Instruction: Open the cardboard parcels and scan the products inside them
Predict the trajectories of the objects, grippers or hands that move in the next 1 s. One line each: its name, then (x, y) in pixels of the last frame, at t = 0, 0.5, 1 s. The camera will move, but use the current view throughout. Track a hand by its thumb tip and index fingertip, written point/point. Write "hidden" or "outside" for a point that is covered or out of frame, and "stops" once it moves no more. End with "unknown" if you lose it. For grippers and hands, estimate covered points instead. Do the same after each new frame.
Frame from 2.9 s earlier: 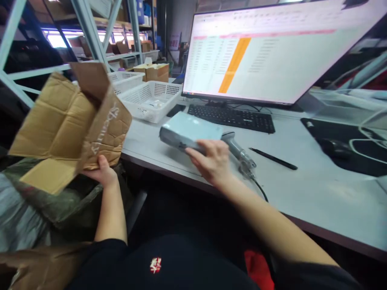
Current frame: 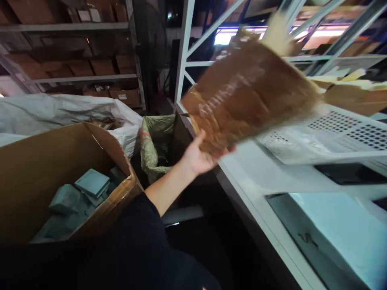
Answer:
open brown cardboard box: (251, 89) (106, 116) hidden
light blue product box: (339, 238) (339, 238) (347, 244)
left hand: (208, 128)/(224, 137) (187, 113)/(186, 109) (300, 203)/(285, 189)

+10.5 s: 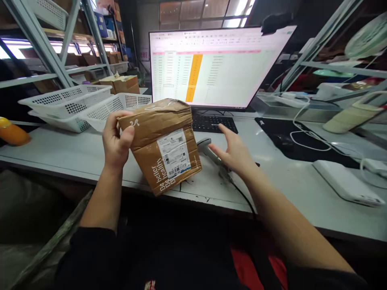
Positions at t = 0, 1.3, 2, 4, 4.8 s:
grey barcode scanner: (213, 154) (221, 164) (219, 161) stops
taped brown cardboard box with shipping label: (164, 145) (117, 141) (115, 155) (147, 140) (155, 150)
slim black utility knife: hidden (258, 159) (258, 159) (258, 159) (235, 150)
left hand: (132, 127)/(131, 116) (75, 148)/(91, 138) (85, 160)/(93, 143) unknown
right hand: (205, 147)/(210, 128) (211, 153)/(211, 145) (221, 136)/(219, 135) (170, 156)/(184, 100) (234, 146)/(239, 150)

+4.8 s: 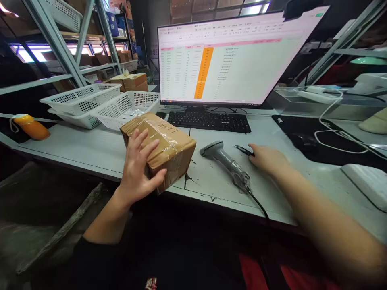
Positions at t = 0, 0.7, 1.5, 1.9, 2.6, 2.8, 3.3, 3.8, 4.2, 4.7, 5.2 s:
taped brown cardboard box with shipping label: (158, 147) (164, 152) (162, 153) (162, 154) (164, 155) (161, 153) (160, 157) (169, 156) (171, 154) stops
slim black utility knife: (246, 151) (181, 170) (188, 164) (186, 165) (202, 193) (195, 196) (189, 144) (178, 184) (189, 175) (187, 183) (191, 185)
left hand: (163, 171)/(156, 143) (161, 162)/(164, 145) (157, 162)/(164, 147) (156, 162)/(164, 148) (130, 139)/(128, 120) (121, 130)/(127, 128) (155, 181)/(132, 161) (161, 171)/(158, 158) (167, 170)/(165, 160) stops
right hand: (244, 147)/(250, 151) (190, 174)/(177, 165) (197, 168)/(186, 159) (195, 168)/(185, 160) (198, 181)/(186, 185) (193, 182)/(184, 191) (186, 130)/(182, 137) (194, 189)/(182, 180) (201, 178)/(190, 168) (198, 185)/(185, 175) (203, 184)/(192, 174)

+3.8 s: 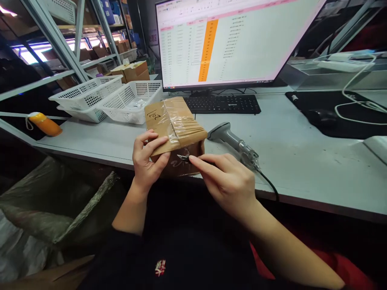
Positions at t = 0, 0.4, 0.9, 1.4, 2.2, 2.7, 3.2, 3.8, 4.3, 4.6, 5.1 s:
taped brown cardboard box with shipping label: (175, 135) (177, 133) (178, 134) (179, 135) (180, 143) (160, 141) (154, 144) (157, 146) (177, 146) stops
slim black utility knife: (186, 159) (195, 149) (193, 156) (197, 159) (227, 123) (207, 125) (175, 128) (231, 109) (370, 76) (268, 129) (292, 144)
left hand: (168, 150)/(165, 138) (175, 149)/(172, 139) (175, 147)/(173, 139) (176, 147)/(173, 139) (141, 132)/(139, 127) (156, 159)/(154, 149) (155, 172)/(151, 163) (157, 167)/(156, 158) (162, 159)/(163, 151) (155, 139)/(157, 128) (165, 118)/(171, 114)
right hand: (202, 165)/(189, 157) (208, 154)/(197, 146) (205, 161)/(193, 153) (211, 160)/(199, 152) (222, 126)/(212, 135) (186, 123)/(173, 119) (138, 148)/(145, 152) (176, 129)/(177, 141) (247, 100)/(243, 108) (255, 123)/(263, 130) (190, 136)/(181, 130)

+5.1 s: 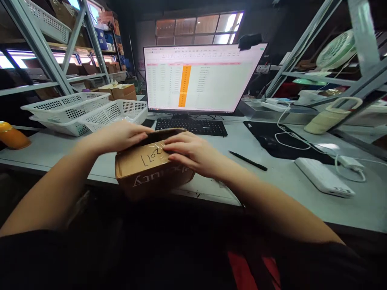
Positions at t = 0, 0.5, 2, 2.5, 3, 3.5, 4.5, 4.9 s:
grey barcode scanner: (211, 169) (211, 169) (211, 169) (211, 169) (211, 169) (210, 165) (208, 160) (204, 155)
taped brown cardboard box with shipping label: (156, 164) (161, 164) (165, 159) (168, 174) (104, 161) (38, 147) stops
light blue product box: hidden (160, 161) (159, 161) (174, 139) (190, 114) (163, 159) (126, 139) (128, 142)
left hand: (148, 138)/(154, 134) (141, 120)/(144, 117) (121, 203)/(109, 143) (113, 207)/(123, 211) unknown
right hand: (170, 156)/(162, 149) (182, 181)/(174, 182) (183, 171)/(157, 145) unknown

